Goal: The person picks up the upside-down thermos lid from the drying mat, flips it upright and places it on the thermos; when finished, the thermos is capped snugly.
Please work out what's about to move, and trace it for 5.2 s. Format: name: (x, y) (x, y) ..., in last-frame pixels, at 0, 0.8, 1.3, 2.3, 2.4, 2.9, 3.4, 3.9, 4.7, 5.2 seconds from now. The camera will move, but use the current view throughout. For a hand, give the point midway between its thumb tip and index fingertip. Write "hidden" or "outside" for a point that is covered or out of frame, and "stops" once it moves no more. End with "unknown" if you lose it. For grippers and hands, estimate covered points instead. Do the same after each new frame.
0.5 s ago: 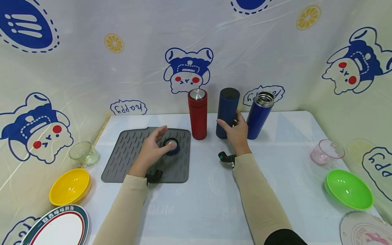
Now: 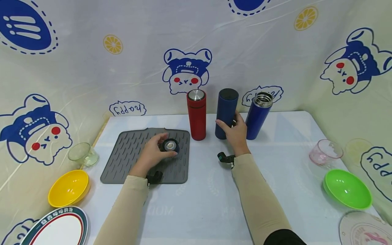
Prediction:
blue thermos lid with black top: (170, 146) (169, 144) (166, 139) (188, 129) (188, 130) (190, 125) (188, 127) (189, 124) (245, 104) (268, 99)
left hand: (170, 144) (169, 144) (168, 138) (189, 129) (190, 129) (188, 126) (187, 124) (189, 121) (246, 102) (271, 97)
right hand: (224, 114) (224, 114) (226, 110) (202, 114) (196, 117) (194, 122) (192, 127) (205, 121) (268, 99) (259, 108)

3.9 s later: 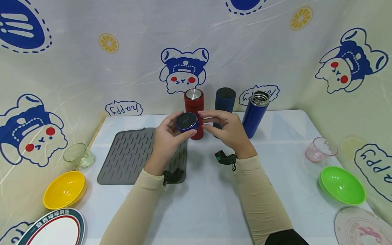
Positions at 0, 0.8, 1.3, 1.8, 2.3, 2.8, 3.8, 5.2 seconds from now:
blue thermos lid with black top: (187, 123) (242, 103) (265, 99) (260, 94) stops
left hand: (187, 120) (244, 101) (268, 96) (262, 90) stops
right hand: (203, 121) (265, 98) (256, 107) stops

